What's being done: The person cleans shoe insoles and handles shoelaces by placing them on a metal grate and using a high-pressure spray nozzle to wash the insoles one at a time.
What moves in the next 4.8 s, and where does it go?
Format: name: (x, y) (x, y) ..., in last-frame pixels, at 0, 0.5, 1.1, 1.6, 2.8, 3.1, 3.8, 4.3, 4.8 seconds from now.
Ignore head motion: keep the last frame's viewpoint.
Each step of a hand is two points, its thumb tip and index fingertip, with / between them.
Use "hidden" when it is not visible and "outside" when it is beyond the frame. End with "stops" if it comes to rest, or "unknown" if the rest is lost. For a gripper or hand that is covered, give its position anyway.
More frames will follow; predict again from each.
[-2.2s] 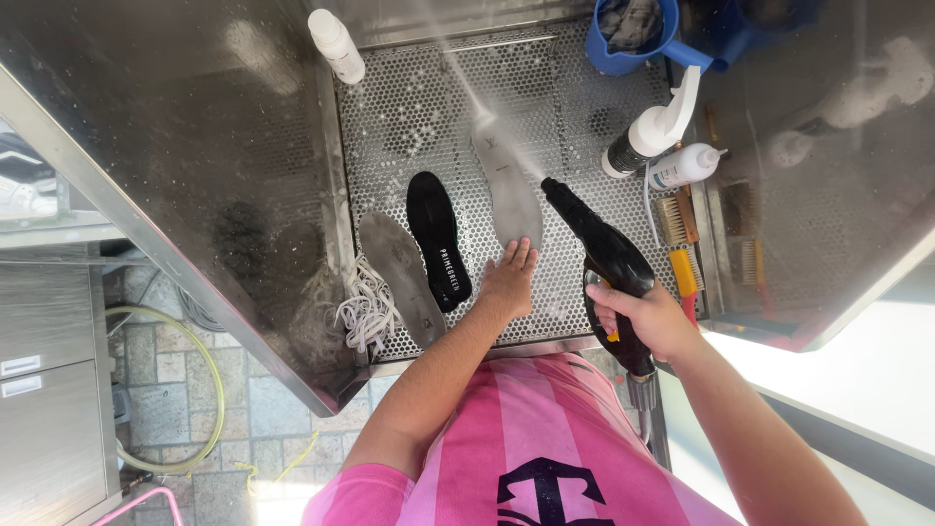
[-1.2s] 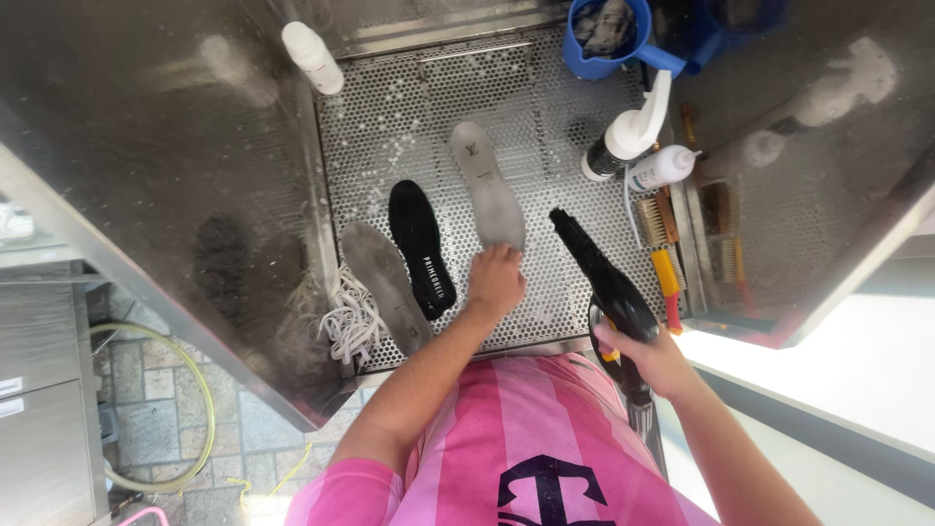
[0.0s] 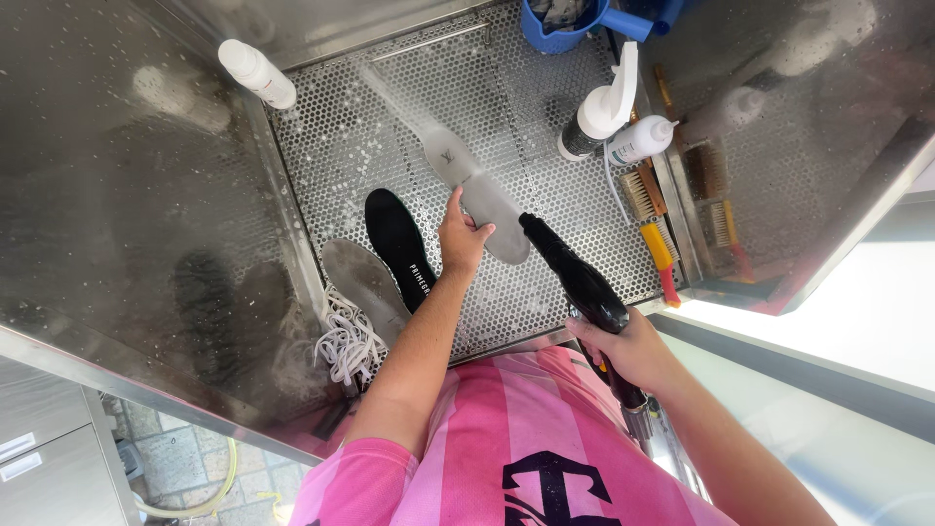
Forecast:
black spray gun: (587, 292) (584, 287) (576, 285) (590, 273) (578, 290) (565, 284) (547, 265) (558, 258) (588, 275)
light gray insole: (476, 196) (480, 196) (474, 193) (489, 208) (462, 169) (462, 171) (458, 169) stops
left hand: (492, 228)/(459, 188) (493, 229)/(460, 188) (490, 224)/(474, 213) (514, 248)/(496, 245) (501, 260)/(493, 226) (491, 275)/(495, 231) (489, 281)/(498, 231) (490, 280)/(497, 229) (472, 243)/(446, 223)
right hand: (571, 323)/(589, 345) (566, 321)/(585, 341) (556, 318)/(578, 337) (571, 311)/(581, 320) (566, 327)/(576, 332) (551, 320)/(568, 330) (531, 301)/(550, 311) (541, 288)/(558, 301) (576, 314)/(587, 313)

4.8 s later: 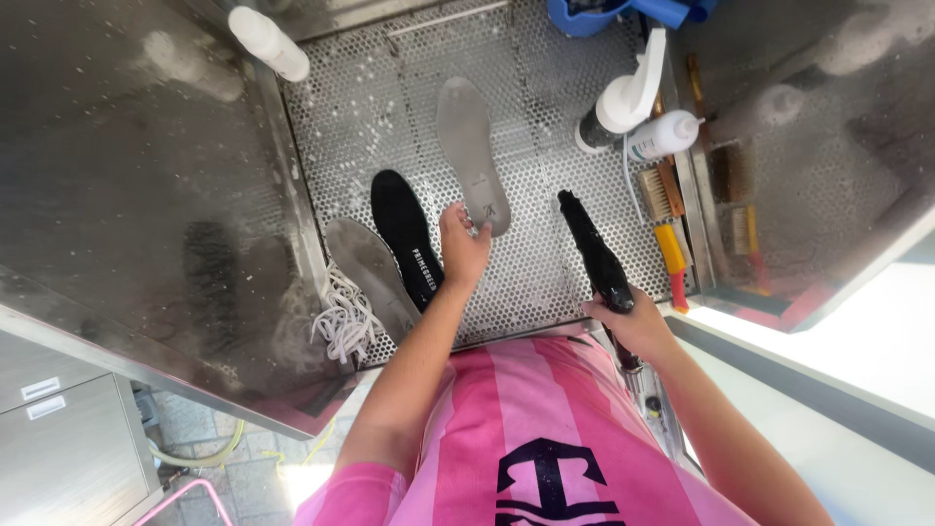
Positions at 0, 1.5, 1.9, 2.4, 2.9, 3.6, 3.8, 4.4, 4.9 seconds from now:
black spray gun: (603, 270) (603, 292) (584, 293) (560, 307) (642, 313) (669, 256) (663, 257) (628, 267) (635, 256)
light gray insole: (473, 156) (470, 220) stops
stained gray insole: (370, 275) (362, 269) (354, 280) (396, 227) (548, 171) (526, 163) (528, 149) (516, 148) (514, 148)
left hand: (486, 228)/(461, 206) (425, 297)/(399, 289) (403, 308)/(353, 295) (432, 263)/(394, 245) (547, 219)/(537, 178) (555, 239)/(551, 211) (549, 240)/(550, 210) (544, 240)/(546, 206) (538, 246)/(545, 207)
right hand: (588, 310)/(599, 309) (591, 333)/(604, 329) (573, 335)/(590, 323) (561, 347)/(568, 331) (630, 351)/(634, 347) (657, 282)/(664, 292) (641, 285)/(657, 299) (600, 294)/(610, 303) (607, 284)/(618, 293)

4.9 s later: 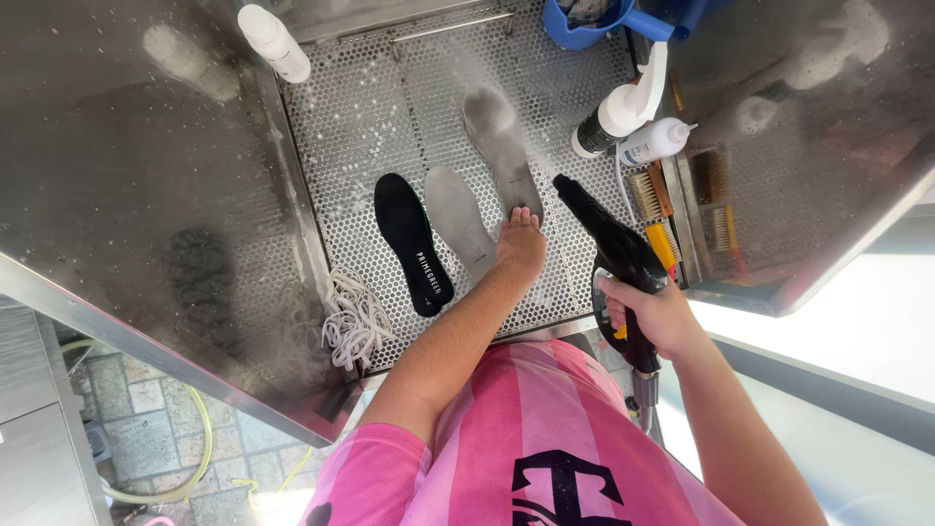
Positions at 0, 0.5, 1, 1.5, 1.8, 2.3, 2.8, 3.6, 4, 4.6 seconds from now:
black spray gun: (624, 256) (609, 251) (602, 240) (595, 226) (591, 223) (583, 240) (587, 219) (597, 219) (608, 234) (649, 306)
left hand: (527, 251)/(533, 214) (527, 246)/(531, 216) (522, 248)/(531, 215) (523, 252)/(530, 216) (520, 255)/(528, 217) (520, 253)/(529, 216) (521, 255)/(529, 215) (520, 257)/(530, 217) (522, 247)/(530, 213) (516, 147)/(525, 142)
right hand: (599, 283)/(609, 291) (587, 274)/(597, 283) (580, 267)/(590, 277) (572, 253)/(581, 262) (569, 252)/(577, 261) (560, 261)/(573, 274) (565, 246)/(575, 258) (576, 247)/(588, 261) (590, 263)/(596, 272) (636, 355)/(643, 352)

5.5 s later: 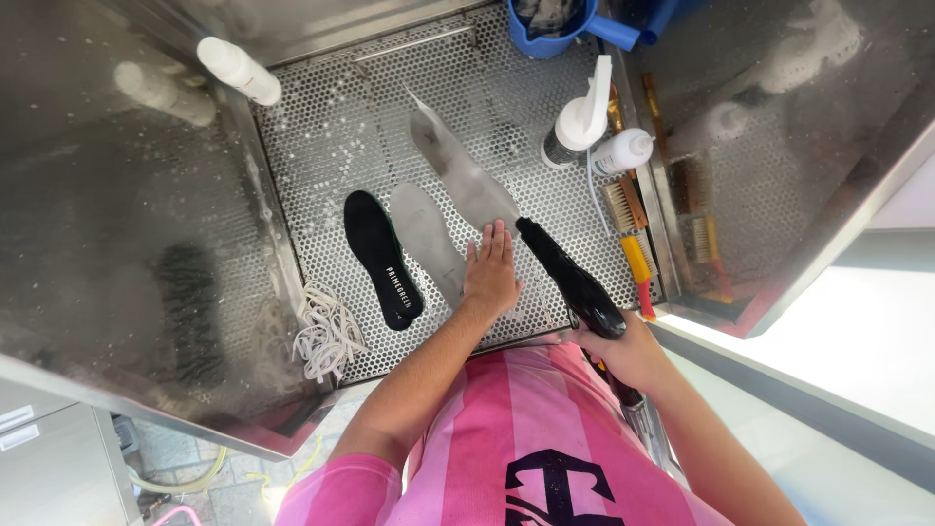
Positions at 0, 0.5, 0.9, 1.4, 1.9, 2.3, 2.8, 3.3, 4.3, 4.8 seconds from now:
black spray gun: (583, 295) (564, 279) (572, 265) (566, 271) (564, 261) (560, 261) (556, 257) (552, 249) (556, 249) (577, 277)
left hand: (518, 281)/(504, 231) (500, 285)/(505, 232) (497, 284)/(506, 232) (493, 283)/(505, 231) (496, 285)/(505, 232) (493, 282)/(505, 232) (497, 284)/(506, 232) (489, 280)/(506, 233) (486, 275)/(506, 231) (495, 285)/(504, 241)
right hand: (573, 338)/(584, 339) (553, 318)/(568, 326) (560, 305)/(576, 316) (557, 309)/(573, 317) (552, 303)/(569, 311) (546, 298)/(561, 304) (539, 292)/(555, 302) (533, 284)/(551, 296) (548, 288)/(563, 295) (570, 316)/(573, 317)

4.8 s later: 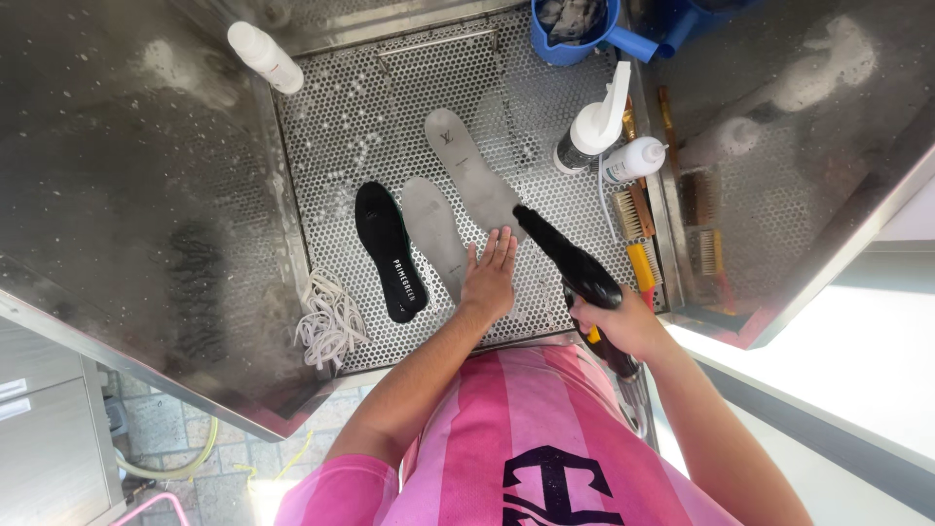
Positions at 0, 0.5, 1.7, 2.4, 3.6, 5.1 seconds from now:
black spray gun: (583, 275) (589, 295) (584, 296) (636, 303) (589, 290) (588, 302)
light gray insole: (437, 237) (437, 237) (437, 237) (437, 237) (388, 288) (380, 214)
stained gray insole: (472, 171) (474, 176) (474, 173) (488, 170) (378, 269) (348, 242)
left hand: (500, 281)/(511, 237) (516, 299)/(510, 251) (518, 296)/(514, 245) (496, 168)/(512, 156) (383, 290)/(356, 283) (428, 235)/(417, 239)
right hand: (574, 313)/(576, 315) (581, 332)/(588, 336) (578, 333)/(588, 338) (634, 345)/(638, 339) (591, 331)/(600, 319) (579, 342)/(586, 339)

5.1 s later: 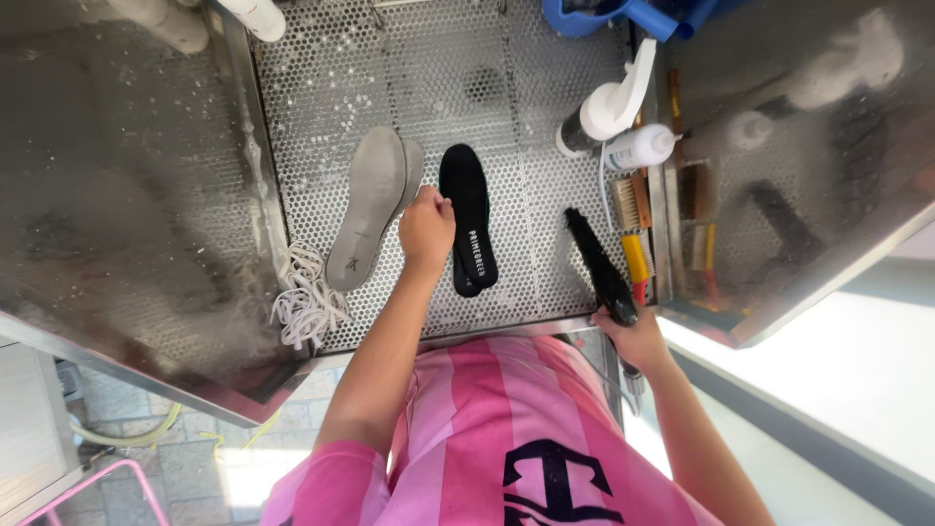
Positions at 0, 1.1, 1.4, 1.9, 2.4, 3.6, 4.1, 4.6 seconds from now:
black spray gun: (608, 281) (611, 277) (610, 277) (619, 275) (605, 267) (582, 267) (584, 278) (584, 300)
black Primegreen insole: (469, 216) (445, 167) (517, 167) (510, 168) (502, 162) (493, 158) (497, 155) (501, 152)
left hand: (450, 201)/(438, 205) (421, 169)/(410, 170) (493, 171)/(476, 152) (516, 221)/(523, 187) (523, 265)/(533, 219) (522, 275)/(528, 217) (522, 275)/(528, 217) (492, 171)/(516, 137)
right hand: (597, 320)/(603, 317) (604, 314)/(610, 312) (603, 316)/(608, 312) (606, 312)/(609, 308) (591, 307)/(598, 314) (568, 313)/(579, 318) (563, 320)/(577, 325) (567, 348)/(575, 346)

